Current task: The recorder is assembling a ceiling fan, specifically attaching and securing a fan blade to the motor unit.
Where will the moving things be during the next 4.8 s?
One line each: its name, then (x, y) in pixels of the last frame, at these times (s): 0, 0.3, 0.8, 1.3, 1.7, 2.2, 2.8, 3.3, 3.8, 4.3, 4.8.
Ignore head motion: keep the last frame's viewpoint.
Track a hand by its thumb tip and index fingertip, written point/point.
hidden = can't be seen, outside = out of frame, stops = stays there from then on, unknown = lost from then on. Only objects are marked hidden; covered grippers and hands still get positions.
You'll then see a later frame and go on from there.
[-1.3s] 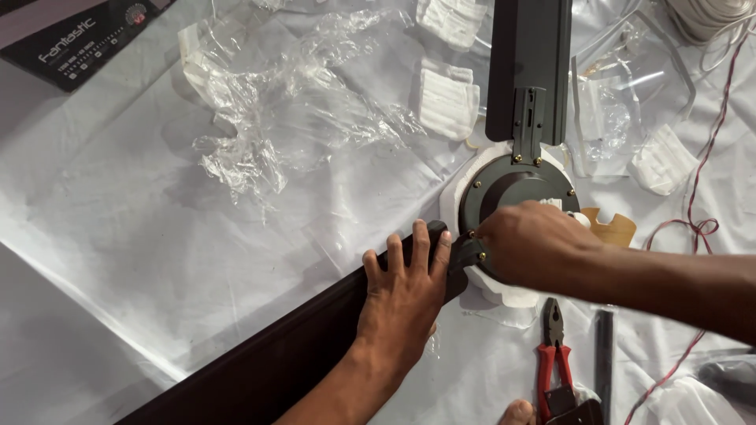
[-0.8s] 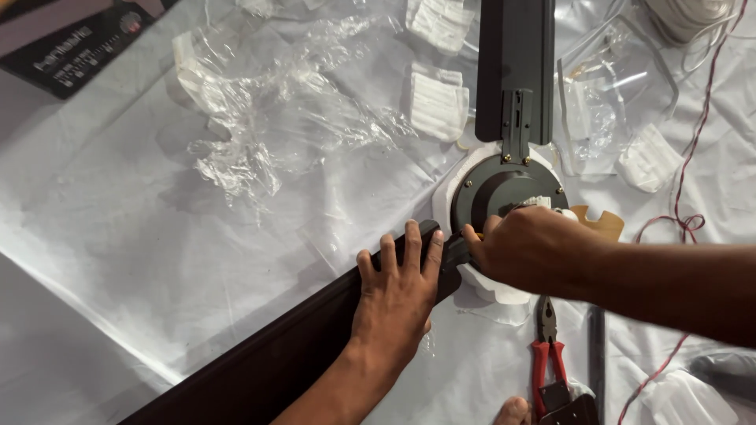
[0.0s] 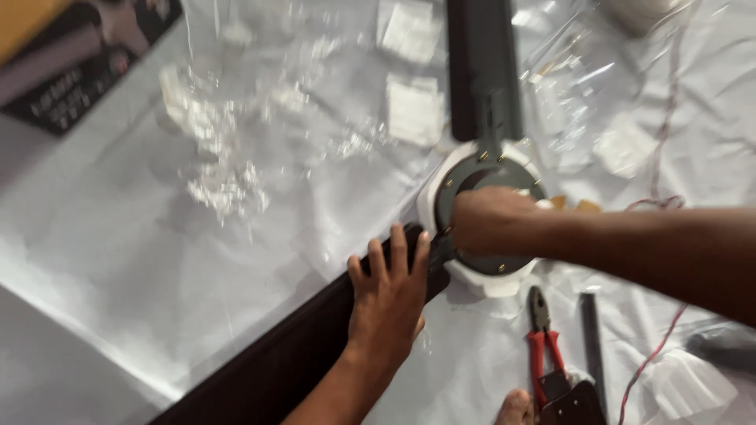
black ceiling fan with two blades: (491, 215) (514, 212) (512, 254) (492, 233) (506, 224) (510, 235) (513, 232) (515, 236) (512, 237) stops
yellow-handled screwdriver: (492, 262) (505, 272) (631, 279) (621, 297) (505, 343) (530, 293) (504, 295) hidden hidden hidden hidden
left hand: (414, 314)/(425, 233) (410, 313)/(437, 229) (370, 243)/(446, 208) (414, 122)/(474, 123) (459, 111)/(507, 66) (478, 293)/(478, 272) (477, 289)/(480, 276) (472, 286)/(470, 281) (477, 292)/(482, 275) (488, 289)/(466, 277) (484, 283)/(463, 272)
right hand: (466, 239)/(472, 241) (524, 286)/(540, 281) (600, 287)/(620, 265) (594, 299)/(618, 286) (503, 344)/(502, 327) (533, 305)/(548, 280) (498, 306)/(503, 268) (483, 282)/(475, 310) (500, 274)/(489, 273) (499, 298)/(508, 254) (491, 306)/(486, 272)

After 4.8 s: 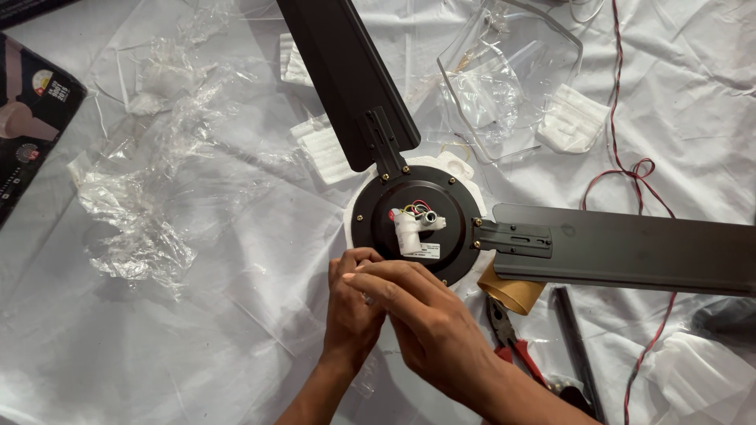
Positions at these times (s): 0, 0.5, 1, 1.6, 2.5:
left hand: (398, 281)/(386, 275) (390, 289)/(391, 284) (396, 287)/(395, 278) (399, 289)/(396, 279) (406, 296)/(386, 277)
right hand: (382, 306)/(355, 275) (375, 313)/(366, 277) (377, 309)/(360, 271) (384, 297)/(381, 238) (393, 308)/(369, 272)

